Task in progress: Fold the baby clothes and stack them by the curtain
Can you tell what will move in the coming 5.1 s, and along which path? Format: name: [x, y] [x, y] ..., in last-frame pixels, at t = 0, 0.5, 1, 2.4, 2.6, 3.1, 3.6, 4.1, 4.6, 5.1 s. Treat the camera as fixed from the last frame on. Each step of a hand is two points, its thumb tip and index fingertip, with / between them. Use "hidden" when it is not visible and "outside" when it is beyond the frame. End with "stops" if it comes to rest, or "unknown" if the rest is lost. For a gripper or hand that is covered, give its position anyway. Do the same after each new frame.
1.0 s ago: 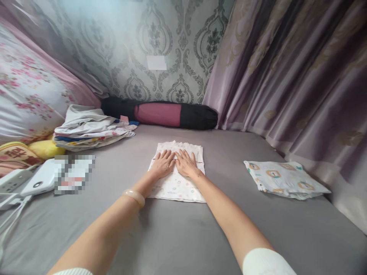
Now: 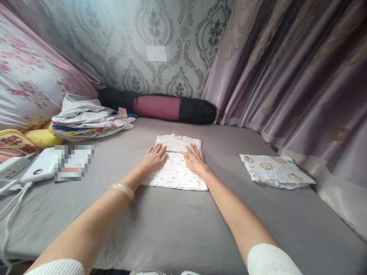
left hand: [167, 155]/[166, 147] [166, 166]/[168, 157] [160, 167]/[164, 159] [175, 188]/[171, 187] [174, 184]/[171, 184] [156, 178]/[158, 180] [141, 179]/[152, 176] [143, 179]/[145, 180] [153, 155]/[153, 156] [156, 146]/[157, 147]
right hand: [185, 154]/[187, 147] [187, 168]/[187, 158] [198, 169]/[197, 160] [181, 185]/[181, 188] [182, 180]/[182, 185] [199, 180]/[195, 182] [214, 184]/[198, 182] [214, 187]/[207, 191] [206, 161]/[203, 159] [204, 153]/[201, 149]

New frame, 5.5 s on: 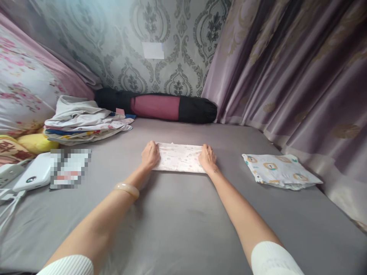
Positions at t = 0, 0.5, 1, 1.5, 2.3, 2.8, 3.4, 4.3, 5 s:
left hand: [158, 145]/[157, 147] [157, 146]/[155, 146] [168, 149]/[164, 143] [177, 156]/[176, 148] [177, 156]/[176, 149] [172, 155]/[168, 149] [165, 156]/[163, 149] [164, 153]/[159, 146] [168, 155]/[165, 149]
right hand: [205, 152]/[202, 149] [205, 152]/[204, 150] [194, 149]/[193, 144] [180, 156]/[179, 147] [181, 155]/[183, 147] [184, 155]/[192, 147] [191, 157]/[194, 150] [193, 155]/[198, 148] [190, 157]/[195, 149]

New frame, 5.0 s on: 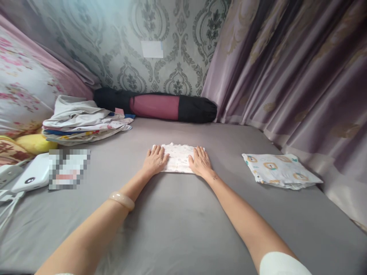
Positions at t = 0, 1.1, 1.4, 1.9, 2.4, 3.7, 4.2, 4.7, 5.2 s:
left hand: [167, 155]/[165, 149] [177, 158]/[174, 151] [176, 156]/[175, 152] [175, 157]/[174, 153] [162, 159]/[163, 155] [148, 154]/[151, 153] [148, 155]/[151, 153] [146, 156]/[150, 153] [143, 156]/[148, 152]
right hand: [190, 157]/[195, 149] [183, 157]/[186, 148] [181, 156]/[182, 149] [178, 156]/[179, 149] [176, 156]/[177, 149] [163, 155]/[167, 148] [159, 155]/[162, 147] [156, 156]/[160, 148] [152, 154]/[154, 146]

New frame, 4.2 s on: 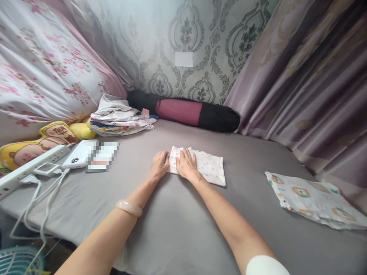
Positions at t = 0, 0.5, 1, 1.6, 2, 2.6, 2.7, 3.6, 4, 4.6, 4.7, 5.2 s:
left hand: [167, 156]/[170, 155] [165, 157]/[169, 155] [163, 156]/[167, 153] [162, 155]/[166, 153] [163, 155]/[167, 152] [177, 164]/[181, 157] [177, 164]/[181, 158] [183, 169]/[181, 157] stops
right hand: [177, 158]/[181, 151] [175, 158]/[178, 151] [171, 156]/[174, 148] [169, 157]/[172, 149] [167, 161]/[170, 153] [183, 160]/[184, 152] [183, 160]/[184, 152] [193, 161]/[195, 154] [194, 162]/[196, 154] [199, 163]/[205, 156] [199, 163]/[204, 156] [205, 163]/[212, 157]

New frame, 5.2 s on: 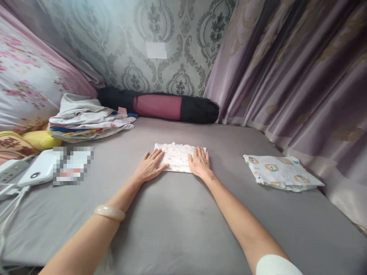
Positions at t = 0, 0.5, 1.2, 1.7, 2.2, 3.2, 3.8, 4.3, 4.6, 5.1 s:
white baby shirt with pastel print: [180, 158] [180, 158] [180, 158] [180, 159] [180, 159] [183, 140] [183, 152] [181, 161] stops
right hand: [190, 155]/[196, 148] [191, 155]/[195, 149] [195, 154]/[200, 149] [201, 150]/[200, 149] [201, 152]/[199, 149] [210, 136]/[206, 134] [209, 155]/[203, 155] [208, 173]/[201, 173] [193, 159]/[188, 156] [182, 156]/[181, 149]

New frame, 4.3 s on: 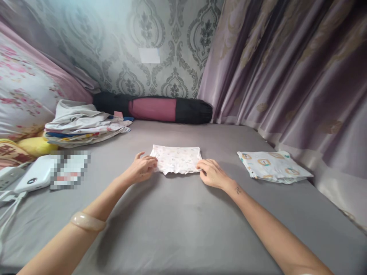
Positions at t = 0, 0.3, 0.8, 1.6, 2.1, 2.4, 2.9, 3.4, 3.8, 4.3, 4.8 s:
left hand: [150, 168]/[156, 168] [167, 157]/[171, 153] [175, 155]/[178, 150] [172, 152]/[167, 149] [167, 157]/[166, 149] [166, 157]/[165, 148] [174, 161]/[171, 154] [174, 160]/[174, 155] [174, 157]/[175, 150] [167, 155]/[165, 149] [161, 158]/[161, 150]
right hand: [203, 170]/[197, 171] [188, 158]/[184, 155] [178, 155]/[177, 149] [183, 153]/[189, 148] [188, 156]/[189, 149] [189, 156]/[190, 149] [179, 159]/[180, 152] [178, 158]/[178, 152] [177, 156]/[176, 149] [183, 156]/[183, 149] [188, 155]/[191, 149]

